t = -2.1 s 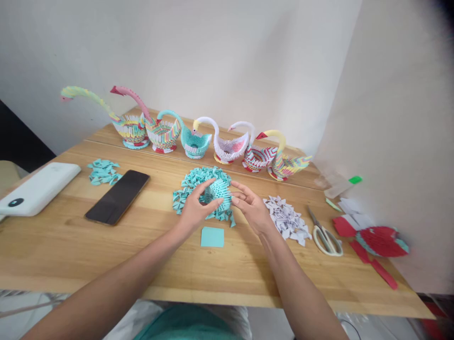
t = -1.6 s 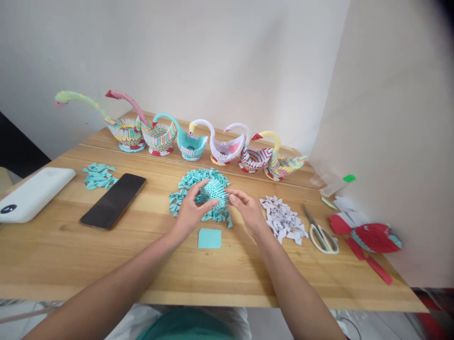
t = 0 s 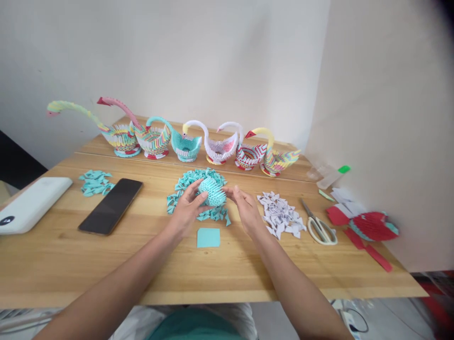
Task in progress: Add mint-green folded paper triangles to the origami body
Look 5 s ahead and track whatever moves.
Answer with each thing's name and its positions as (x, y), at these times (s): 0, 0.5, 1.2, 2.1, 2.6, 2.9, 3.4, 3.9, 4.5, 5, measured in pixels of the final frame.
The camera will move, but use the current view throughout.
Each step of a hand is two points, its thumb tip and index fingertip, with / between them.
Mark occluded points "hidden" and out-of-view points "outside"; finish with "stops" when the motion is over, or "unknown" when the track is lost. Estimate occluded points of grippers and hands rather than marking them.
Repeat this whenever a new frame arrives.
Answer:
left hand: (208, 191)/(204, 179) (206, 191)/(203, 179) (209, 193)/(205, 179) (215, 203)/(206, 181) (210, 195)/(205, 179) (210, 198)/(206, 182) (212, 196)/(208, 180) (207, 200)/(208, 182) (216, 200)/(208, 179) (216, 202)/(208, 181)
right hand: (233, 185)/(221, 190) (223, 193)/(219, 194) (223, 193)/(220, 194) (225, 193)/(219, 191) (222, 197)/(221, 195) (222, 200)/(220, 195) (221, 204)/(219, 199) (222, 200)/(219, 199) stops

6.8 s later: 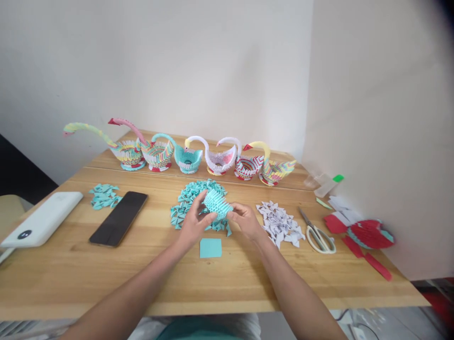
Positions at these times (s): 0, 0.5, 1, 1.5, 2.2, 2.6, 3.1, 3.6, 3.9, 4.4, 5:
mint-green origami body: (216, 205) (214, 206) (205, 198) (196, 194) (202, 197) (203, 197) (203, 199) (204, 197) (202, 196) (200, 197) (198, 195)
left hand: (215, 212)/(207, 193) (216, 214)/(207, 194) (195, 194)/(206, 193) (186, 190)/(197, 187) (196, 194)/(203, 192) (192, 193)/(204, 191) (191, 192)/(205, 191) (195, 194)/(203, 190) (194, 192)/(204, 194) (189, 193)/(202, 196) (186, 191)/(204, 198)
right hand: (226, 214)/(223, 210) (226, 209)/(222, 208) (245, 192)/(236, 190) (231, 205)/(226, 201) (225, 209)/(222, 207) (231, 208)/(225, 205) stops

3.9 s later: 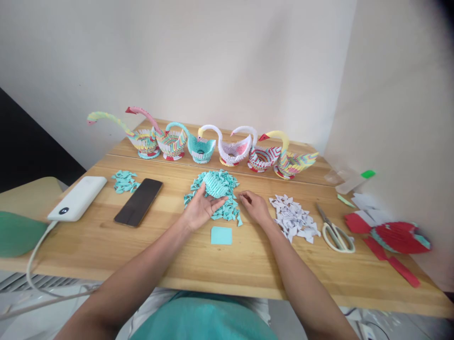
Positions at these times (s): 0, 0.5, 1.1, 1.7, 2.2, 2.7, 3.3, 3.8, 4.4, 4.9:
mint-green origami body: (215, 186) (213, 187) (211, 185) (213, 186) (217, 189) (220, 191) (222, 192) (223, 193) (225, 194) (227, 197)
left hand: (207, 182)/(217, 184) (202, 182)/(215, 186) (200, 181)/(217, 188) (200, 180)/(219, 188) (210, 184)/(218, 187) (218, 194)/(214, 180) (223, 199)/(217, 180) (228, 204)/(218, 182) (228, 206)/(220, 183) (231, 209)/(224, 185)

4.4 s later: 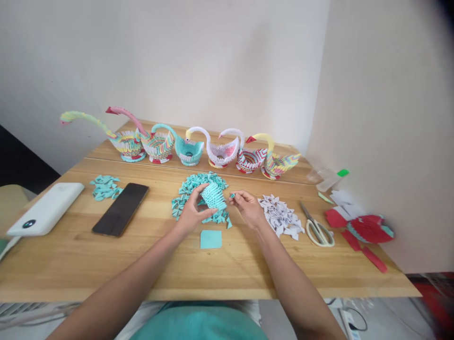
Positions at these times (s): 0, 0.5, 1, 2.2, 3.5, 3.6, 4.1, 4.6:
right hand: (234, 195)/(230, 195) (232, 200)/(232, 200) (231, 201)/(231, 201) (232, 202)/(232, 202) (230, 205)/(231, 203) (230, 204)/(232, 203) (230, 206)/(232, 203) (230, 196)/(227, 190)

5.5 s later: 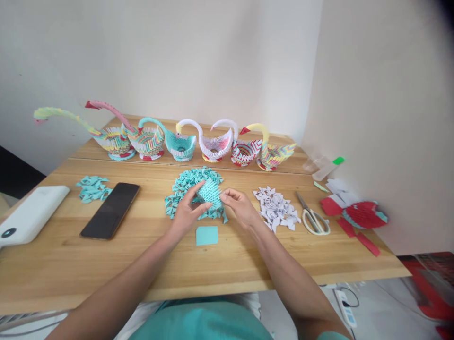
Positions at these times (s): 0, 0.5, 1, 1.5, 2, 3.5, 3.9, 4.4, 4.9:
left hand: (210, 203)/(205, 183) (209, 199)/(202, 181) (205, 195)/(198, 181) (206, 196)/(200, 181) (205, 196)/(200, 182) (212, 203)/(206, 184) (212, 202)/(206, 185) (208, 198)/(201, 183) (207, 197)/(202, 182)
right hand: (220, 196)/(221, 199) (218, 197)/(217, 194) (210, 207)/(211, 201) (211, 207)/(212, 201) (212, 207)/(212, 200) (217, 201)/(220, 190) (215, 204)/(217, 188) (222, 195)/(225, 182) (220, 196)/(222, 185)

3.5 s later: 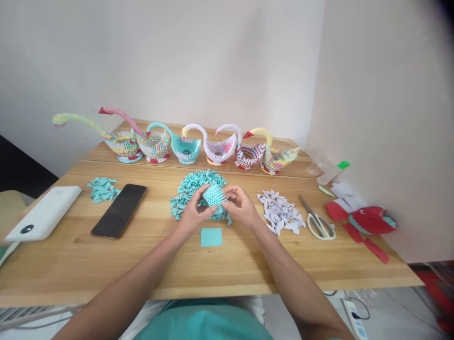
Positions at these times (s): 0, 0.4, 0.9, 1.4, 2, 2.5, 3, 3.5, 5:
right hand: (222, 203)/(225, 193) (219, 206)/(221, 191) (226, 197)/(230, 184) (225, 198)/(226, 187) (222, 202)/(223, 189) (223, 197)/(220, 189) (224, 197)/(223, 201) (222, 198)/(224, 204) (227, 196)/(227, 200)

